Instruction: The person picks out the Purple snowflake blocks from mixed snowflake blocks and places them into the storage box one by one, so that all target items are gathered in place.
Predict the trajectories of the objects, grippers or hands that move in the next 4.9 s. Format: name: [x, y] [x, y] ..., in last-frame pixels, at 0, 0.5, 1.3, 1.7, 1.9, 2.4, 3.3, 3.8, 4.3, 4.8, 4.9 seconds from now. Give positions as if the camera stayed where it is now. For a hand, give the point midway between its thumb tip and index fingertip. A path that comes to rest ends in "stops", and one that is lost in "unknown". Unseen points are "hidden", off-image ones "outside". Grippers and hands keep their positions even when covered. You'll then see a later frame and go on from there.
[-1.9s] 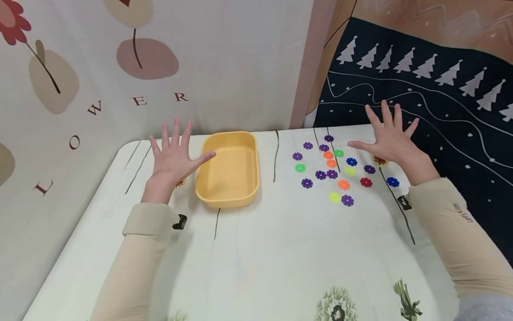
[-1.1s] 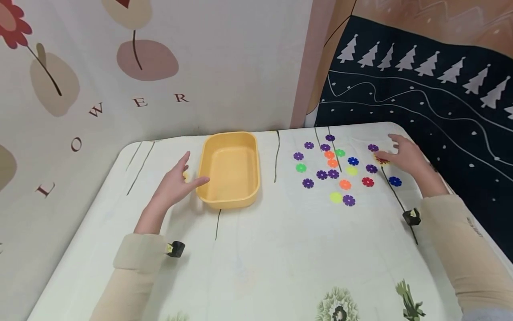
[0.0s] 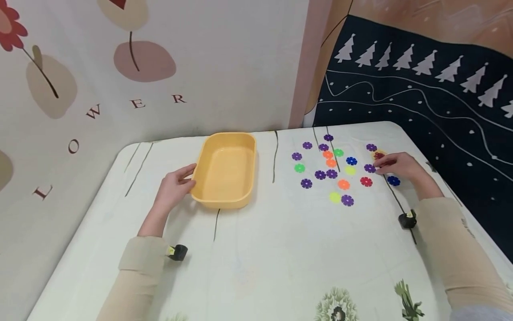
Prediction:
purple snowflake block: [370, 168] [370, 168] [367, 170] [370, 169] [370, 170] [358, 160] [308, 155] [279, 157] [243, 162] [218, 172] [215, 174]
right hand: [370, 166] [366, 167] [364, 168] [366, 168] [365, 166] [352, 155] [304, 149] [274, 152] [238, 159] [213, 169] [209, 171]

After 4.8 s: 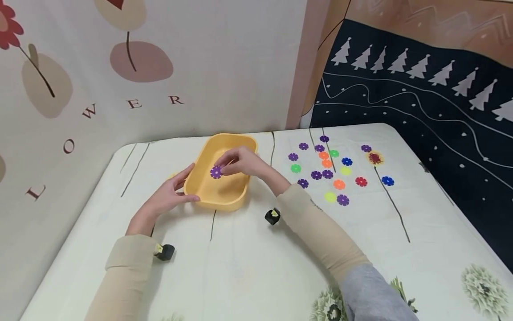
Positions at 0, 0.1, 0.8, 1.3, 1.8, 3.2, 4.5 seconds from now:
purple snowflake block: [216, 172] [212, 174] [207, 191] stops
right hand: [211, 169] [206, 171] [200, 186] [201, 184] [197, 173] [242, 167] [333, 188]

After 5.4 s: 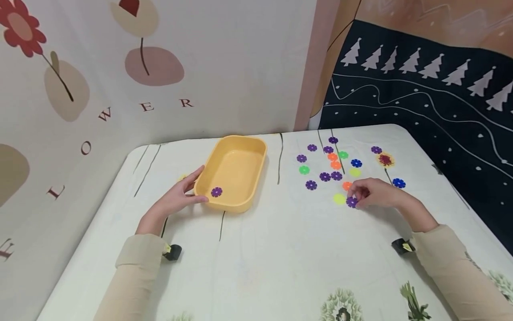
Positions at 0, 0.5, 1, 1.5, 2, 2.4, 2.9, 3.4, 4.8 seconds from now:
purple snowflake block: [352, 202] [352, 201] [343, 191] [326, 180] [306, 171] [287, 168] [258, 166] [230, 168] [223, 182]
right hand: [345, 203] [346, 199] [338, 188] [322, 177] [302, 168] [282, 165] [253, 163] [226, 166] [220, 180]

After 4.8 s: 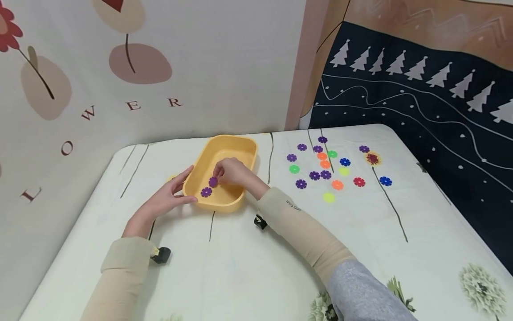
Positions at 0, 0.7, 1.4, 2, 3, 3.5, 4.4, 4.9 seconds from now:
purple snowflake block: [301, 184] [301, 184] [301, 184] [301, 184] [301, 184] [301, 184] [300, 185] [291, 178]
right hand: [210, 180] [206, 177] [212, 164] [242, 156] [282, 163] [291, 173] [295, 183] [287, 173]

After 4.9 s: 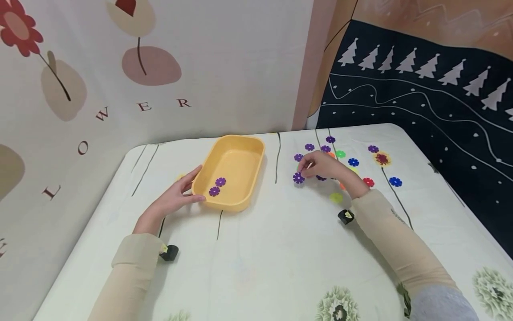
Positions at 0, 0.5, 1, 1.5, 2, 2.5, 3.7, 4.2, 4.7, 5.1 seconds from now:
purple snowflake block: [298, 177] [282, 166] [253, 159] [226, 162] [222, 170] stops
right hand: [294, 173] [277, 161] [249, 155] [221, 159] [217, 166] [220, 169] [238, 145] [276, 143] [303, 155] [311, 164]

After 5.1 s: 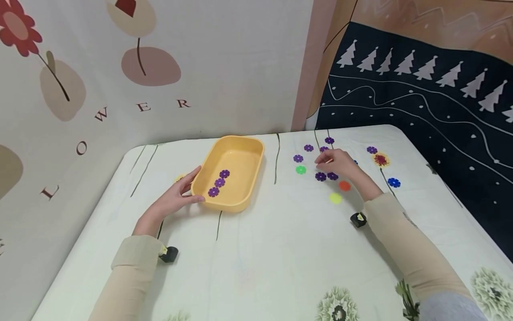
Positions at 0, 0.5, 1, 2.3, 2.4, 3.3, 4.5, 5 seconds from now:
purple snowflake block: [321, 177] [320, 176] [319, 178] [264, 150] [257, 149] [225, 159] [228, 166] [228, 166]
right hand: [310, 164] [314, 174] [313, 173] [259, 145] [252, 145] [222, 157] [234, 149] [268, 145]

